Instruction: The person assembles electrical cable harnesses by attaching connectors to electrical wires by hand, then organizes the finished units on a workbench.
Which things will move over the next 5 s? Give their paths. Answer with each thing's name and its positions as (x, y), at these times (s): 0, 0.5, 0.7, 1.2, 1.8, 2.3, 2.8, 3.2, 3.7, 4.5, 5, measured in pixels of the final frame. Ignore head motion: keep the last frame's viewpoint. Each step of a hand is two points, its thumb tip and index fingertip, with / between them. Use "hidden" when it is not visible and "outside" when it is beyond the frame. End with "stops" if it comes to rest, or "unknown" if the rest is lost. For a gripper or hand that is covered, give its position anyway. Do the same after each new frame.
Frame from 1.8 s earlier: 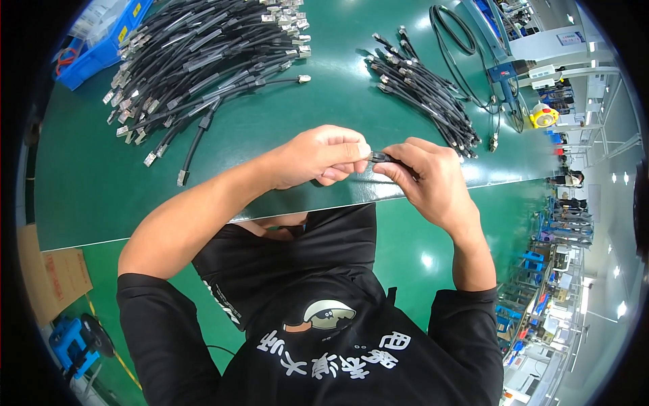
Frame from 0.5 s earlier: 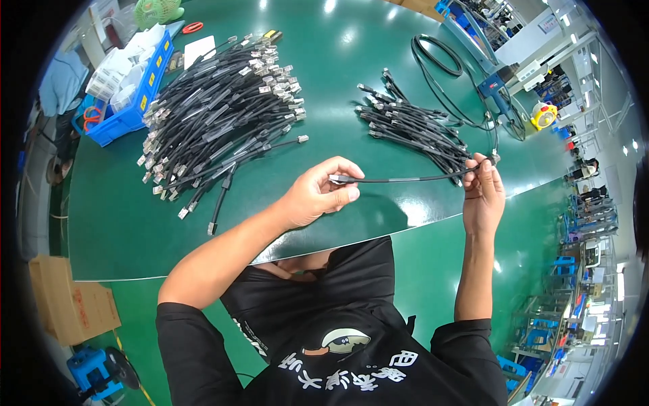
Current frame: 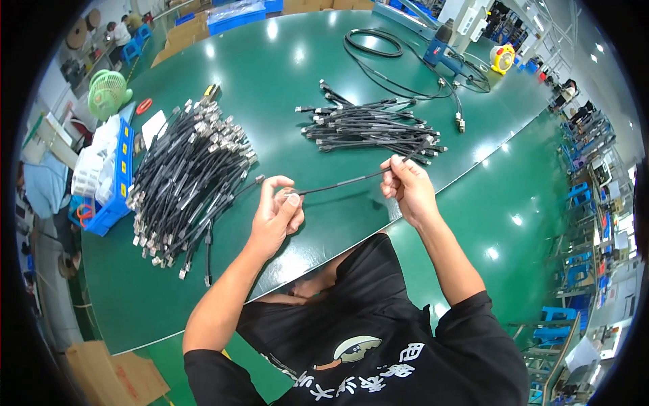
short black cable with metal plugs: (209, 233) (209, 233) (209, 233) (211, 227) (215, 219) (241, 219) (300, 209) (342, 190) (375, 160) (407, 223) (415, 220)
left hand: (295, 192)/(295, 185) (300, 209)/(301, 207) (297, 212)/(299, 207) (224, 232)/(218, 220) (214, 218)/(212, 219) (232, 213)/(248, 212) (298, 192)/(307, 194) (348, 188)/(350, 186) (326, 173)/(334, 168) (351, 210)/(352, 213) (355, 215)/(354, 234)
right hand: (396, 155)/(385, 166) (387, 155)/(393, 150) (386, 151)/(389, 141) (388, 146)/(387, 138) (386, 146)/(382, 143) (389, 149)/(385, 145) (395, 152)/(392, 148) (340, 179)/(335, 178) (381, 165)/(383, 165) (384, 226)/(379, 218) (383, 233)/(383, 218)

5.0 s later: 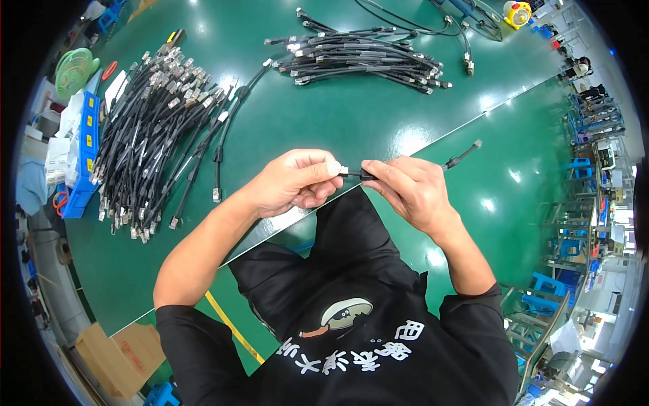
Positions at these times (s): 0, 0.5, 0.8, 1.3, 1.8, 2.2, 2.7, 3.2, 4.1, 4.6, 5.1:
short black cable with metal plugs: (411, 175) (406, 186) (407, 184) (408, 187) (414, 170) (403, 169) (403, 184) (405, 187) (419, 192) (411, 183) (421, 181)
left hand: (336, 162)/(335, 185) (340, 188)/(340, 179) (337, 187)/(340, 177) (337, 192)/(340, 182) (338, 173)/(337, 178) (343, 171)/(339, 160) (353, 187)/(349, 182) (355, 193)/(350, 188) (355, 191)/(355, 185) (345, 187)/(342, 180) (345, 186)/(341, 179)
right hand: (370, 185)/(371, 167) (361, 189)/(359, 174) (359, 191)/(360, 172) (360, 195)/(360, 175) (354, 177)/(356, 161) (359, 177)/(364, 166) (362, 189)/(368, 178) (364, 194)/(370, 181) (366, 195)/(367, 182) (361, 191)/(362, 175) (365, 189)/(365, 170)

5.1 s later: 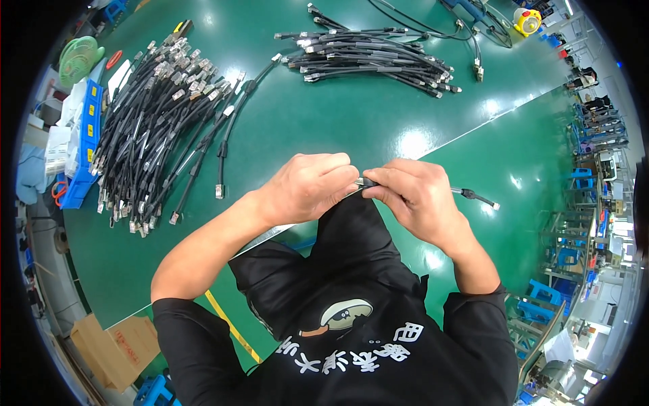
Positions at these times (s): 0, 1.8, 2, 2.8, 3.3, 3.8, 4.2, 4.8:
short black cable with metal plugs: (428, 187) (427, 188) (427, 189) (436, 177) (416, 196) (414, 201) (409, 201) (412, 205)
left hand: (350, 188)/(348, 181) (358, 184)/(347, 204) (361, 180)/(348, 197) (368, 209)/(363, 208) (364, 201)/(365, 212) (358, 191)/(348, 201) (357, 200)/(349, 202) (350, 202)/(354, 191)
right hand: (371, 193)/(372, 174) (373, 200)/(379, 186) (369, 194)/(380, 184) (509, 154)/(501, 147) (400, 201)/(398, 181) (382, 205)/(382, 196) (374, 208)/(367, 194) (371, 209)/(375, 190)

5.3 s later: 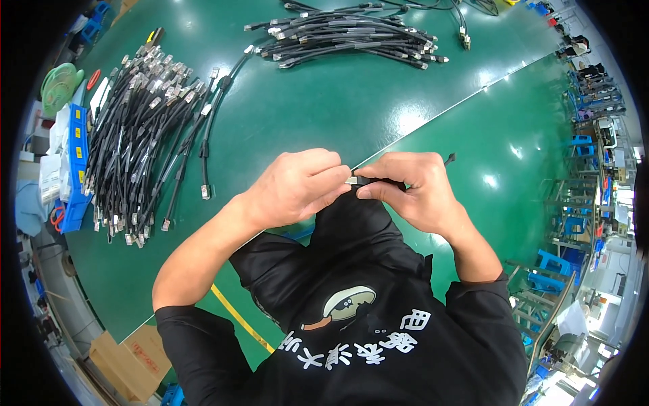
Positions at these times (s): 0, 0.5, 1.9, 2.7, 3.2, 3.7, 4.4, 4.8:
short black cable with metal plugs: (406, 183) (406, 181) (403, 178) (405, 179) (408, 182) (396, 153) hidden hidden
short black cable with metal plugs: (210, 115) (210, 115) (210, 115) (210, 115) (210, 115) (210, 115) (210, 115) (230, 84)
left hand: (340, 190)/(340, 178) (342, 192)/(343, 178) (340, 184)/(330, 177) (353, 181)/(342, 180) (350, 177)/(336, 197) (329, 148)/(326, 172) (364, 165)/(346, 173) (366, 166)/(352, 170)
right hand: (363, 191)/(365, 172) (364, 193)/(362, 174) (361, 180)/(363, 167) (365, 193)/(369, 177) (364, 193)/(367, 174) (373, 168)/(377, 153) (247, 101)/(228, 98) (221, 82)/(198, 82)

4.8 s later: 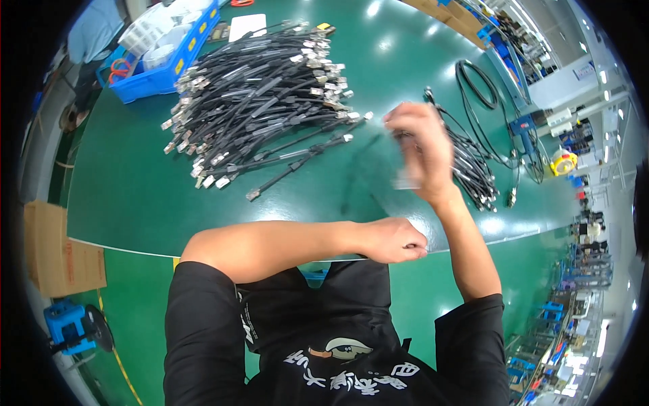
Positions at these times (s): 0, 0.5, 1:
short black cable with metal plugs: (404, 147) (465, 258) (442, 273)
left hand: (424, 255)/(409, 252) (416, 203)/(413, 224) (406, 231)/(392, 235)
right hand: (400, 140)/(393, 128) (454, 252)/(455, 243) (425, 268)/(430, 255)

